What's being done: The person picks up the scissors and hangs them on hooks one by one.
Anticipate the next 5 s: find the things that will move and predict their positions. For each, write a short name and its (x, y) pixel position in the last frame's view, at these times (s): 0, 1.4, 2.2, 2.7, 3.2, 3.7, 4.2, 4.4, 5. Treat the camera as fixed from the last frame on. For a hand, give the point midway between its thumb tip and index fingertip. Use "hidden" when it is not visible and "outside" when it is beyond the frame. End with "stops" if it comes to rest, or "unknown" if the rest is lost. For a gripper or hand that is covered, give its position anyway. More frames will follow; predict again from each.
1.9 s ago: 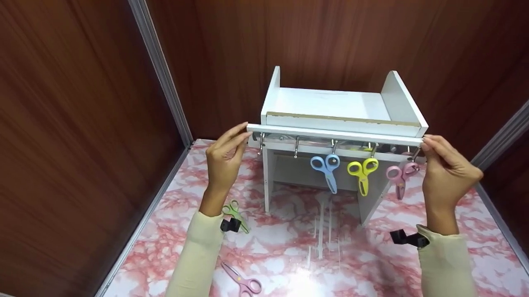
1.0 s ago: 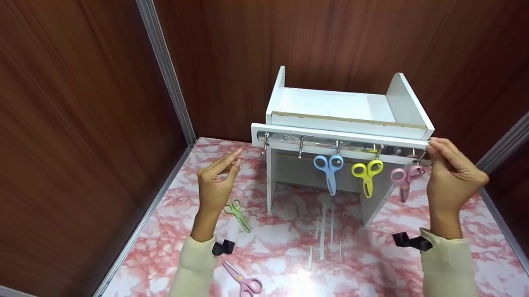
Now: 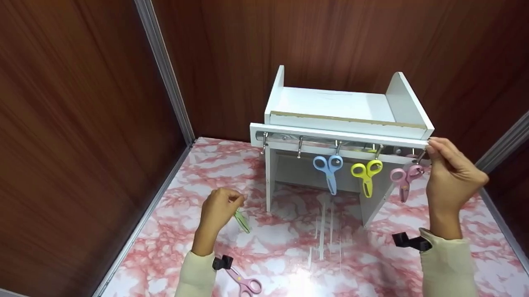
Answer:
left hand: (250, 197) (247, 218) (247, 213) (247, 215) (245, 218) unknown

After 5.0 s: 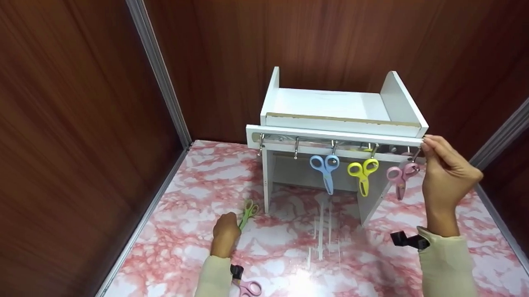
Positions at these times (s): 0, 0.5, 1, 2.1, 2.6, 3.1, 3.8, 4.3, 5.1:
green scissors: (246, 215) (243, 215) (244, 213) (244, 200) (244, 198) (246, 197) (251, 195) (255, 195) (263, 191)
left hand: (238, 225) (240, 228) (241, 228) (251, 216) (253, 214) (257, 212) (261, 211) (266, 211) (272, 207)

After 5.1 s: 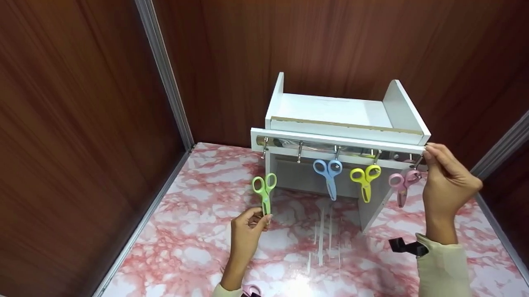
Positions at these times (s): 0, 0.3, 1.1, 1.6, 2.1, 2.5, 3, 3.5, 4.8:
green scissors: (265, 194) (268, 193) (273, 192) (276, 191) (279, 188) (281, 187) (283, 184) (287, 182) (289, 175)
left hand: (274, 211) (276, 210) (280, 209) (283, 208) (286, 206) (286, 204) (289, 202) (292, 199) (295, 194)

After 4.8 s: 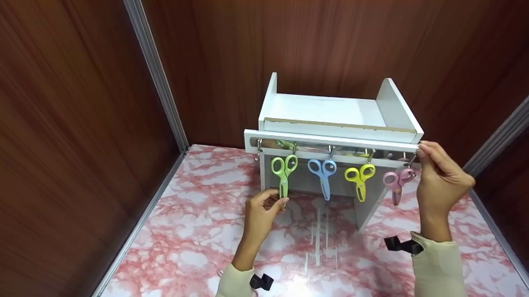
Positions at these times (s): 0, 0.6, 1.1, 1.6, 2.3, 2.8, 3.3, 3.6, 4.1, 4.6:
left hand: (290, 195) (292, 194) (292, 194) (293, 194) (292, 194) (287, 203) (279, 214) (273, 221) (271, 230) (268, 236)

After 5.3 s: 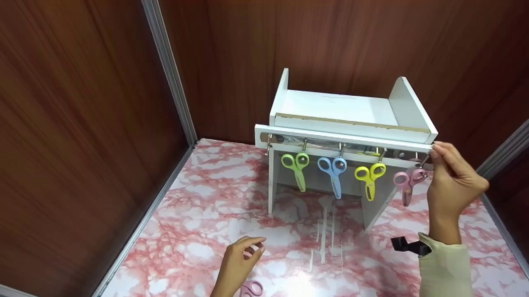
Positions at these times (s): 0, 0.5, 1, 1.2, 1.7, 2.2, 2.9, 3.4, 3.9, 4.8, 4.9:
pink scissors: (246, 285) (246, 285) (246, 285) (246, 285) (246, 285) (246, 285) (242, 282) (244, 276) (244, 276) (245, 265) (245, 266)
left hand: (270, 241) (261, 244) (255, 246) (251, 248) (247, 255) (246, 264) (238, 271) stops

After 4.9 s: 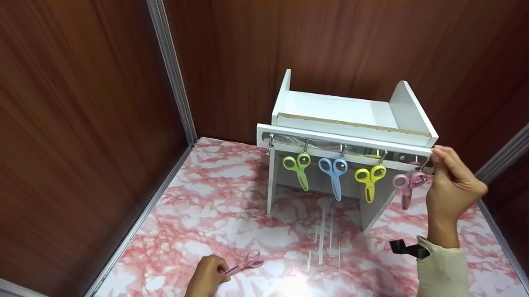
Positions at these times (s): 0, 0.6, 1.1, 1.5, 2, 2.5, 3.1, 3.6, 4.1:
pink scissors: (245, 265) (245, 264) (245, 263) (247, 259) (250, 235) (249, 222) (250, 211) (251, 207) (251, 203)
left hand: (234, 273) (234, 273) (234, 273) (237, 269) (243, 250) (247, 239) (251, 229) (252, 226) (253, 222)

